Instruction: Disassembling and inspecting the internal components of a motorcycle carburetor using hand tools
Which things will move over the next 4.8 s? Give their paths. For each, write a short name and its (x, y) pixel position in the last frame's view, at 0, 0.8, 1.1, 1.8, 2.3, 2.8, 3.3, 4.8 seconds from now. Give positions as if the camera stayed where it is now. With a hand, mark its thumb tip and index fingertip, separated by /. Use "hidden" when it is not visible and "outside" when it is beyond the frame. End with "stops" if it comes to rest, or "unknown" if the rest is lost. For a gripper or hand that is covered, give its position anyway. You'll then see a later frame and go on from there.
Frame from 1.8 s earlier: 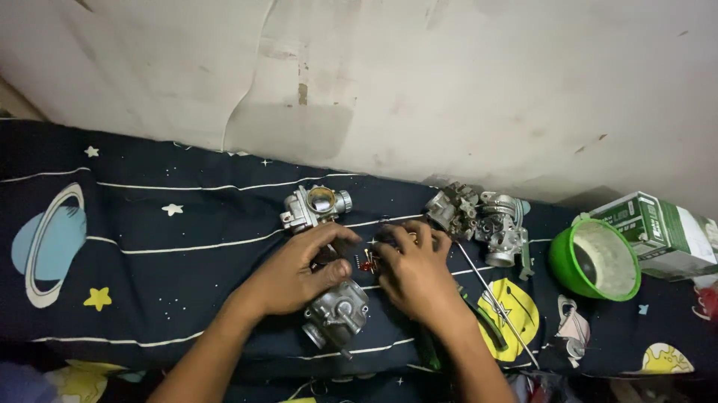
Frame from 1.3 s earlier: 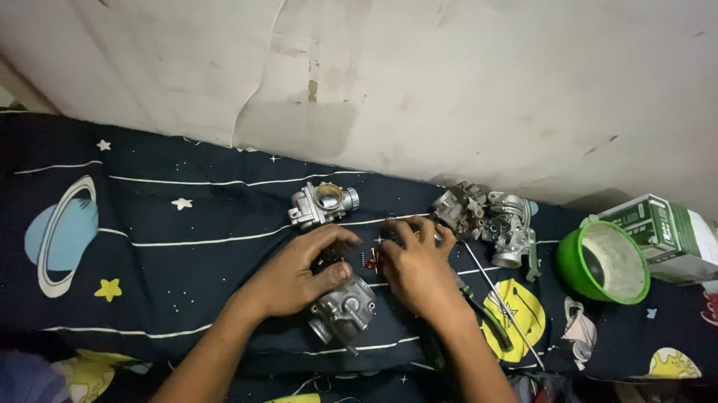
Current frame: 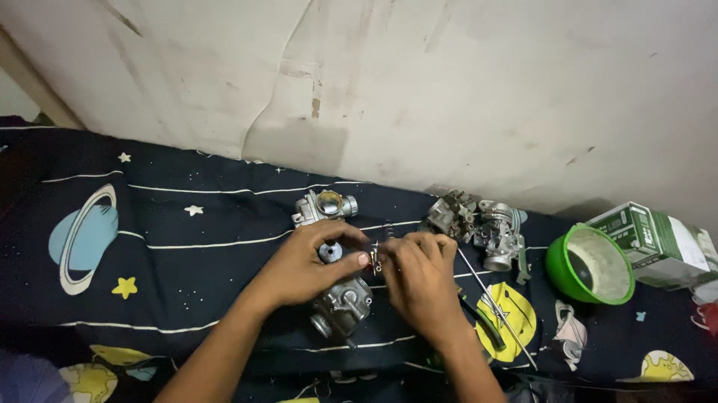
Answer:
small metal tab with screw: (375, 261) (369, 282) (373, 293) (370, 318) (350, 333) (345, 334) (345, 333) (350, 337)
left hand: (366, 260)/(367, 246) (366, 293)/(370, 275) (345, 336)/(366, 294) (338, 356)/(344, 287) (330, 347)/(326, 291) (338, 346)/(319, 296) (335, 347)/(320, 298) (353, 354)/(338, 276)
right hand: (385, 256)/(385, 255) (376, 288)/(379, 280) (380, 298)/(379, 296) (376, 323)/(377, 317) (354, 340)/(359, 340) (347, 340)/(351, 340) (347, 342)/(348, 342) (359, 347)/(361, 329)

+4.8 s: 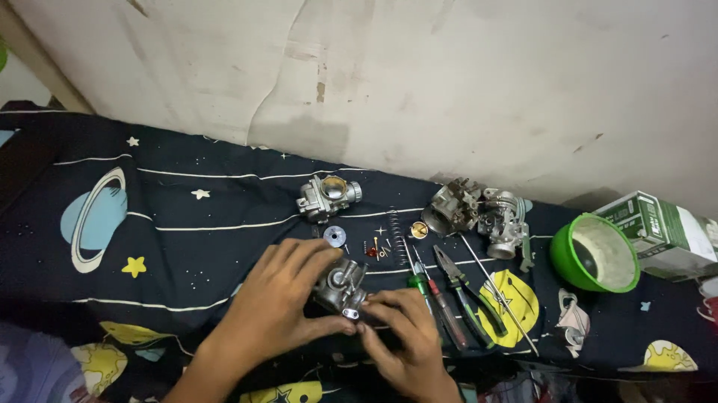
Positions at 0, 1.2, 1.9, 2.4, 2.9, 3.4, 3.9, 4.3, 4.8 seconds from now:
green and black handled screwdriver: (421, 289) (436, 296) (453, 283) (407, 291) (391, 291) (381, 290) (375, 292) (368, 292) (367, 296)
left hand: (354, 330)/(340, 254) (404, 330)/(399, 273) (357, 341)/(362, 260) (353, 335)/(362, 259) (350, 333)/(364, 259) stops
right hand: (360, 323)/(363, 306) (433, 310)/(450, 296) (464, 287)/(529, 273) (422, 306)/(483, 273) (404, 308)/(457, 274) (381, 315)/(441, 273) (424, 314)/(430, 273) (417, 327)/(420, 289) (388, 325)/(420, 302)

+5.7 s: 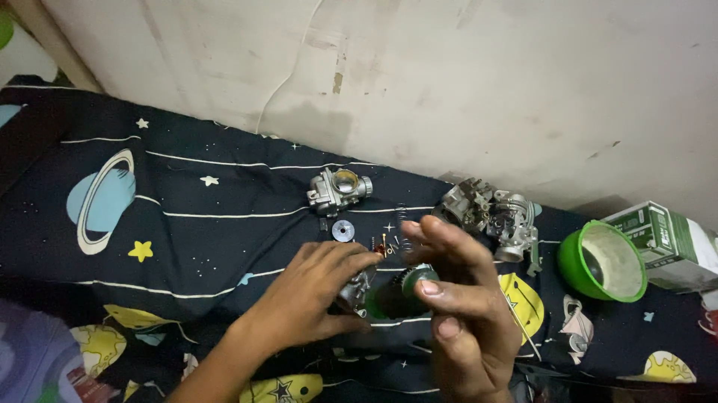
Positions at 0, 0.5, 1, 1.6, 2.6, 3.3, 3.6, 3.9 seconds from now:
right hand: (451, 322)/(423, 295) (406, 329)/(431, 301) (438, 321)/(424, 294) (448, 317)/(430, 297) (415, 336)/(442, 304) (410, 342)/(432, 304) (447, 320)/(427, 299) (408, 337)/(431, 304)

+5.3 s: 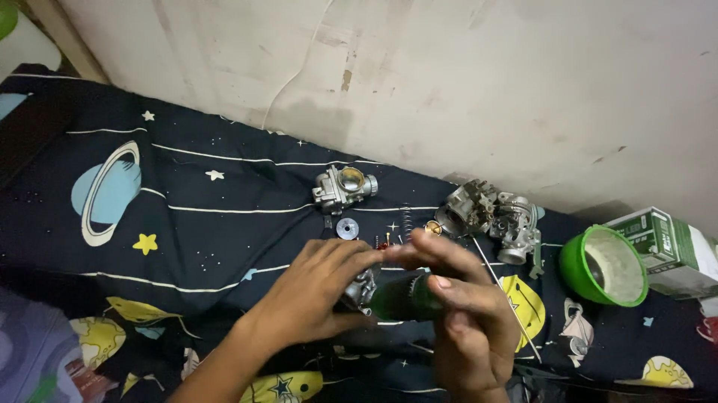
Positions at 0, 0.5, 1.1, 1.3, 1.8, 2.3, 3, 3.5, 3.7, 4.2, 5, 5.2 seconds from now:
right hand: (460, 319)/(434, 291) (462, 328)/(432, 301) (457, 327)/(429, 301) (443, 316)/(426, 296) (447, 325)/(429, 296) (434, 334)/(424, 299) (442, 328)/(430, 294) (412, 336)/(440, 299) (410, 341)/(443, 297) (427, 324)/(432, 287) (437, 321)/(425, 292) (428, 324)/(428, 294)

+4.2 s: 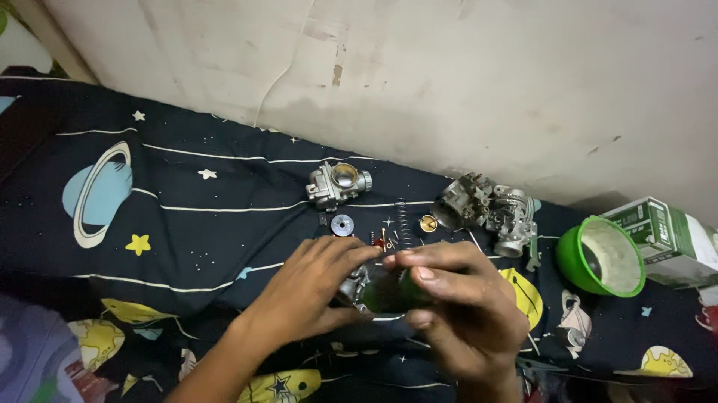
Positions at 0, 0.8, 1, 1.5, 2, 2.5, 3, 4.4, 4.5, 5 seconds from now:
grey metal carburetor with float bowl: (353, 287) (354, 287) (354, 287) (354, 288) (354, 287) (351, 291) (352, 290) (342, 276) stops
green and black handled screwdriver: (392, 293) (390, 288) (384, 285) (382, 286) (406, 269) (388, 268) (394, 279) (480, 281) (486, 288) (455, 277)
left hand: (369, 320)/(380, 251) (365, 319)/(374, 255) (366, 318)/(379, 252) (371, 316)/(384, 253) (366, 313)/(376, 253) (366, 313)/(376, 254) (362, 311)/(376, 256) (438, 345)/(436, 301) (443, 355)/(442, 317) (433, 371)/(429, 343)
right hand: (416, 317)/(421, 280) (426, 314)/(413, 285) (417, 318)/(416, 287) (420, 316)/(419, 284) (406, 303)/(429, 288) (383, 305)/(402, 289) (388, 285)/(408, 281) (448, 254)/(474, 220) (448, 258)/(468, 218) (421, 269)/(434, 250)

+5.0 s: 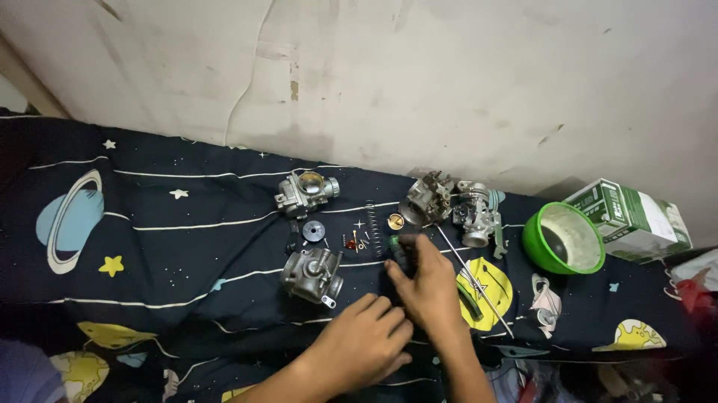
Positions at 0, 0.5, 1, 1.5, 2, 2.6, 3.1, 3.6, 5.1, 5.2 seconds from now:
green and black handled screwdriver: (402, 257) (398, 261) (400, 260) (394, 262) (386, 265) (386, 265) (386, 265) (386, 265) hidden hidden
left hand: (407, 359)/(401, 332) (399, 357)/(391, 333) (395, 357)/(391, 331) (387, 375)/(387, 345) (375, 357)/(368, 337) (334, 317)/(309, 237) (312, 296)/(308, 256) (289, 289)/(304, 261) (318, 294)/(318, 258) (317, 293)/(319, 257)
right hand: (389, 263)/(401, 244) (388, 268)/(398, 246) (390, 266)/(400, 246) (385, 267)/(397, 246) (361, 275)/(362, 260) (334, 308)/(342, 248) (330, 312)/(351, 285) (321, 321)/(331, 312) (371, 246)/(375, 233) (370, 245)/(376, 230)

